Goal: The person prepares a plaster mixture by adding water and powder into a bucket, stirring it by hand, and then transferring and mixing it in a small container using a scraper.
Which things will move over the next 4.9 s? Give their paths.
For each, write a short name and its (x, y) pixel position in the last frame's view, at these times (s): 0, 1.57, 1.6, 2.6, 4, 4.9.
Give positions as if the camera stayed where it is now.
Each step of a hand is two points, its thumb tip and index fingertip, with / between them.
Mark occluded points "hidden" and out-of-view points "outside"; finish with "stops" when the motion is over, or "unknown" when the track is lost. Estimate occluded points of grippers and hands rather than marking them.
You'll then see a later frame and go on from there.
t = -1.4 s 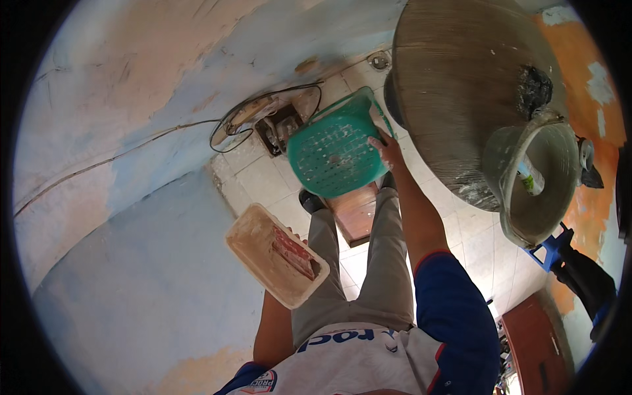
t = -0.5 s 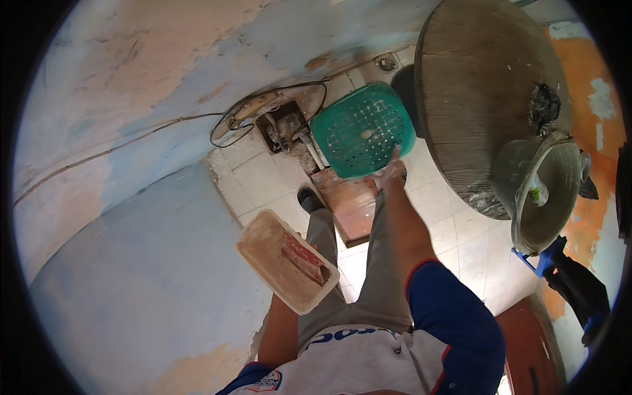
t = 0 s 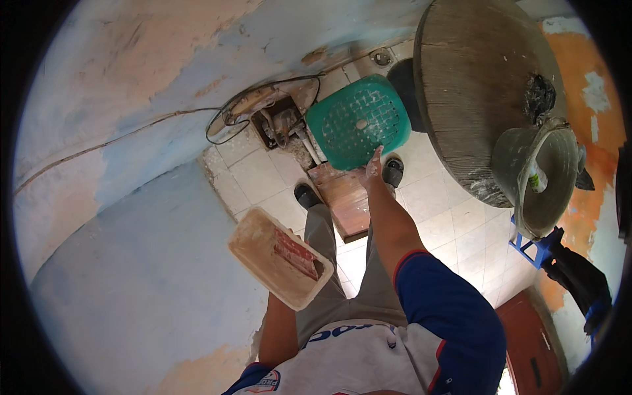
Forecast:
green plastic stool: (358, 123) (343, 119) stops
beige rectangular plastic container: (280, 259) (502, 120) (502, 113) (534, 70) stops
red plastic scraper: (297, 255) (516, 142) (516, 135) (523, 85) stops
small plastic bottle with blue label: (537, 178) (537, 178) (537, 178) (537, 178) (495, 154) hidden
left hand: (265, 249)/(277, 230) (449, 77)/(470, 71) (451, 72)/(468, 65) (484, 127)/(472, 118) (494, 182)/(487, 179) (489, 172)/(484, 153)
right hand: (386, 143)/(366, 141) (548, 146)/(533, 150) (547, 139)/(535, 142) (550, 143)/(545, 127) (505, 166)/(501, 162) (496, 147)/(488, 136)

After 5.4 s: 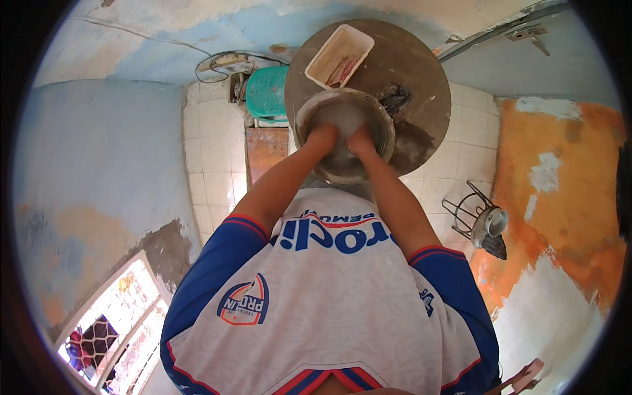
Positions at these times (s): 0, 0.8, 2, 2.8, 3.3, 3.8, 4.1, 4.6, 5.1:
left hand: (331, 138)/(331, 136) (341, 146)/(342, 144) (330, 146)/(330, 144) (325, 155)/(326, 153) (329, 144)/(328, 143) (323, 146)/(322, 143) (326, 144)/(326, 142) (323, 138)/(323, 135) (333, 134)/(335, 131)
right hand: (348, 136)/(355, 131) (361, 148)/(362, 145) (352, 157)/(352, 158) (348, 131)/(369, 129) (350, 146)/(353, 142) (350, 151)/(355, 144) (345, 147)/(354, 136) (344, 147)/(366, 133) (346, 150)/(369, 137)

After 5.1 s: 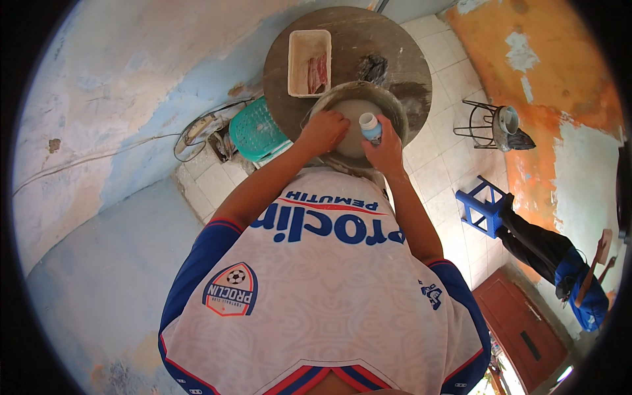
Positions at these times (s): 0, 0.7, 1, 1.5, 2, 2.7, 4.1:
small plastic bottle with blue label: (371, 128) (376, 120) (365, 115) (350, 117) stops
small white bottle cap: hidden hidden (352, 127) (357, 125) (352, 134) (322, 44) (322, 77)
left hand: (344, 133)/(344, 129) (336, 132)/(336, 131) (349, 128)/(349, 122) (341, 124)/(340, 111) (340, 128)/(340, 121) (321, 108)/(313, 94) (304, 113)/(297, 100)
right hand: (366, 139)/(378, 116) (366, 127)/(384, 110) (369, 124)/(382, 111) (360, 126)/(358, 121) (357, 133)/(357, 130) (324, 43)/(331, 38) (327, 79)/(324, 71)

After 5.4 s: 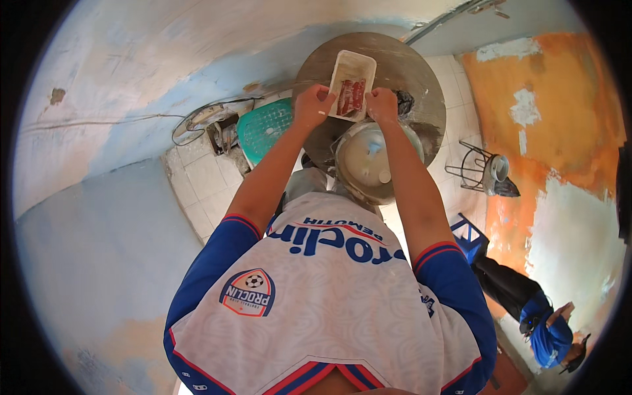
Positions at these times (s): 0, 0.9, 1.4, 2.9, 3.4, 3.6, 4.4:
red plastic scraper: (352, 97) (351, 92) (363, 105) (354, 78) (377, 161) (364, 151) hidden
left hand: (334, 95)/(326, 91) (302, 137)/(295, 131) (359, 133)/(356, 117) (349, 85)/(337, 88) (369, 161)/(365, 157) (360, 150)/(355, 147) (355, 153)/(352, 147)
right hand: (368, 94)/(371, 97) (359, 87)/(367, 83) (378, 105)/(381, 109) (435, 136)/(429, 137) (431, 143)/(424, 144) (403, 161)/(402, 160) (371, 151)/(370, 143)

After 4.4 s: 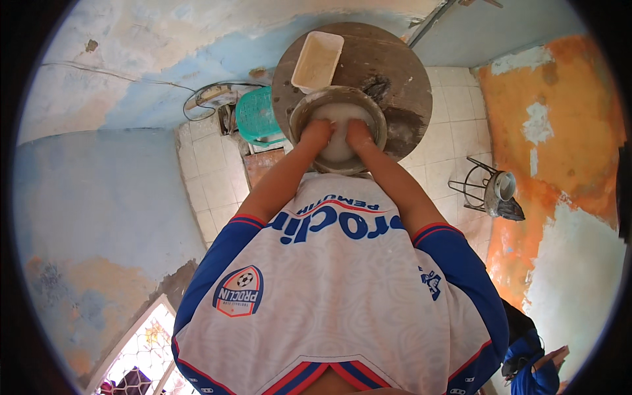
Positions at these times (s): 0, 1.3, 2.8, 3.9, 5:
red plastic scraper: hidden hidden (339, 132) (344, 127) (371, 136)
left hand: (330, 132)/(328, 128) (331, 125)/(328, 130) (327, 136)/(327, 134) (328, 124)/(329, 114) (341, 139)/(336, 125)
right hand: (347, 133)/(349, 126) (342, 125)/(349, 114) (349, 132)/(349, 129) (361, 139)/(353, 126) (379, 134)/(384, 141)

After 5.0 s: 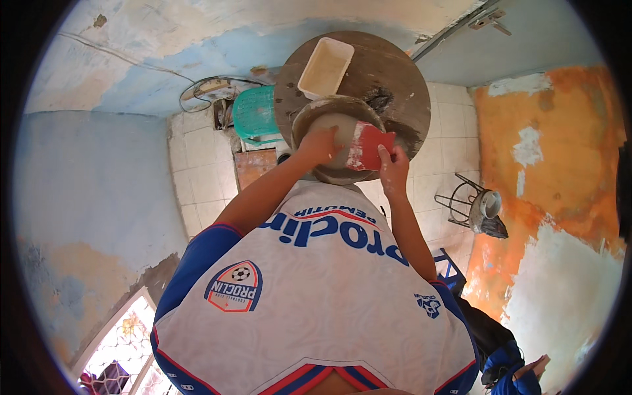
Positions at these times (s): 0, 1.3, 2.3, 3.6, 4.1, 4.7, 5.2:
red plastic scraper: (370, 147) (359, 148) (356, 156) (359, 139) (321, 78) (311, 69) (315, 65)
left hand: (339, 147)/(335, 132) (332, 151)/(331, 145) (317, 61)/(313, 67) (304, 87)/(299, 87) (297, 87)/(297, 90) (300, 87)/(297, 87) (304, 87)/(302, 87)
right hand: (379, 146)/(383, 153) (361, 149)/(366, 157) (362, 160)/(376, 162) (366, 144)/(380, 143) (324, 84)/(330, 81) (313, 64)/(315, 65) (317, 62)/(319, 61)

